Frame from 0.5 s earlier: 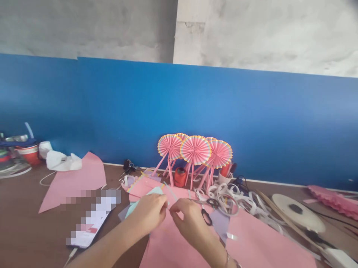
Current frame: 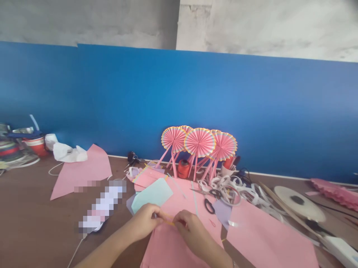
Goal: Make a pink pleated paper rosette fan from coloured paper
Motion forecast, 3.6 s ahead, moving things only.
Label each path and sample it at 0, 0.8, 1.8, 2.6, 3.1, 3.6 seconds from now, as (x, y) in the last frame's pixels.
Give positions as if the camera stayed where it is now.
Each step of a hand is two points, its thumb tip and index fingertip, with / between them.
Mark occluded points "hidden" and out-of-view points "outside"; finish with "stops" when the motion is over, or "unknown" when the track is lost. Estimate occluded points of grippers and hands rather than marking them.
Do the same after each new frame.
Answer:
yellow paper strip: (167, 220) (168, 222) (168, 225) (168, 228) stops
left hand: (160, 221)/(166, 223) (157, 219)/(161, 216) (157, 218)/(154, 223) (156, 221)/(154, 228) (154, 222)/(154, 229) (152, 226)/(155, 225)
right hand: (180, 223)/(174, 229) (182, 225)/(174, 226) (182, 225)/(175, 227) (183, 228)/(176, 228) (184, 229)/(176, 228) (187, 230)/(180, 224)

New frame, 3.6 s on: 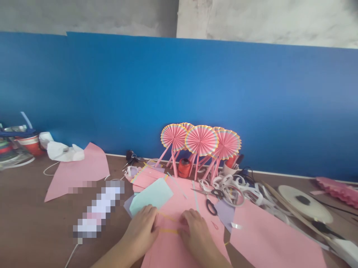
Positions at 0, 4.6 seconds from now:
left hand: (151, 227)/(155, 227) (158, 173)/(156, 171)

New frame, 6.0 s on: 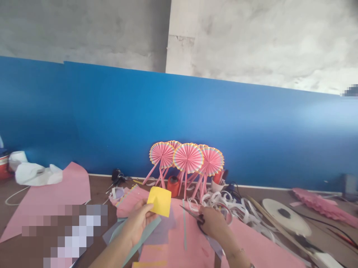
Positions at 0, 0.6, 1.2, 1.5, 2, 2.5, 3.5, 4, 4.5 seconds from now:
black-handled scissors: (197, 217) (202, 219) (180, 215) (173, 213) stops
yellow paper square: (159, 202) (154, 198) (153, 192) (153, 193) (154, 193) (154, 193) (153, 193) (154, 193) (159, 198)
left hand: (155, 205)/(153, 201) (154, 202)/(154, 194) (151, 197)/(155, 191) (153, 197)/(156, 192) (153, 197)/(157, 192) (153, 197)/(158, 192) (153, 197)/(157, 193) (153, 198)/(157, 193) (158, 202)/(163, 197)
right hand: (205, 221)/(200, 215) (209, 229)/(204, 218) (176, 220)/(177, 219) (170, 222)/(171, 219) (169, 223)/(170, 219) (168, 224)/(170, 220) (169, 226)/(170, 221) (169, 226)/(171, 220) (169, 221)/(171, 216)

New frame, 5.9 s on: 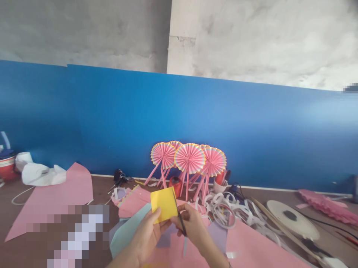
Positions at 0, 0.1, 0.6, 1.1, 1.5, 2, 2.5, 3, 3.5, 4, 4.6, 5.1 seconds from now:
black-handled scissors: (179, 214) (179, 214) (177, 214) (172, 216) (172, 216) (172, 217) (172, 217) (172, 217) (172, 216) stops
yellow paper square: (164, 204) (164, 204) (159, 202) (156, 198) (156, 199) (156, 199) (156, 199) (156, 198) (155, 198) (155, 198) (160, 203) (161, 203)
left hand: (164, 208)/(167, 205) (164, 208)/(167, 205) (160, 206)/(162, 201) (156, 202)/(159, 198) (156, 203)/(160, 198) (156, 203)/(160, 198) (155, 203)/(160, 198) (156, 202)/(160, 198) (155, 201)/(158, 197) (155, 202)/(158, 197) (160, 207)/(164, 202) (161, 208)/(164, 203)
right hand: (169, 216)/(176, 214) (169, 216)/(176, 214) (169, 218)/(174, 219) (166, 227)/(170, 224) (166, 230)/(170, 225) (167, 231)/(170, 225) (168, 232)/(170, 225) (167, 230)/(170, 225) (168, 230)/(170, 225) (168, 230)/(171, 225) (167, 225)/(171, 221) (165, 222)/(172, 221)

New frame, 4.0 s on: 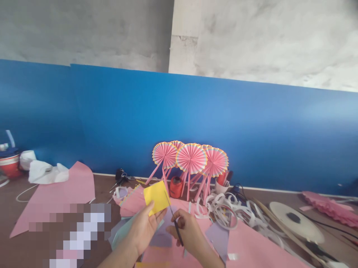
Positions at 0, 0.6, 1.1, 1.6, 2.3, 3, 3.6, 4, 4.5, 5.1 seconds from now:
yellow paper square: (157, 197) (161, 202) (162, 203) (165, 207) (154, 199) stops
left hand: (156, 201)/(159, 196) (161, 207)/(165, 202) (162, 208)/(165, 203) (165, 210)/(169, 205) (155, 202)/(158, 197) stops
right hand: (170, 230)/(172, 224) (169, 225)/(172, 221) (166, 222)/(173, 221) (168, 222)/(174, 221) (163, 232)/(168, 221) (165, 230)/(168, 220) (166, 229)/(168, 221) (164, 228)/(168, 222) (167, 229)/(168, 225) (168, 230)/(169, 226)

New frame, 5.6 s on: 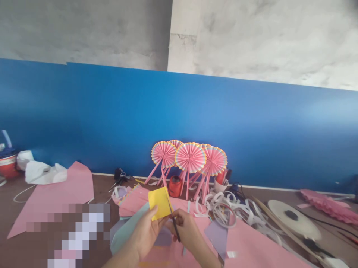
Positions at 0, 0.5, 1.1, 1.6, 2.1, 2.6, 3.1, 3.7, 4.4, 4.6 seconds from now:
black-handled scissors: (172, 216) (173, 216) (175, 217) (169, 220) (168, 222) (168, 222) (169, 222) stops
yellow paper square: (159, 203) (160, 203) (163, 207) (151, 197) (154, 200) (154, 200) (154, 200) (154, 200) (157, 202) (158, 203)
left hand: (161, 207)/(164, 202) (161, 207)/(164, 203) (165, 211)/(169, 211) (153, 200)/(157, 195) (155, 201)/(159, 198) (155, 202)/(159, 196) (155, 201)/(158, 196) (154, 201)/(158, 195) (159, 204)/(163, 198) (160, 206)/(165, 201)
right hand: (165, 223)/(169, 221) (167, 225)/(171, 217) (165, 219)/(174, 212) (159, 230)/(167, 217) (159, 232)/(166, 216) (159, 231)/(166, 217) (161, 230)/(166, 217) (162, 229)/(168, 218) (166, 227)/(171, 214) (166, 226)/(171, 213)

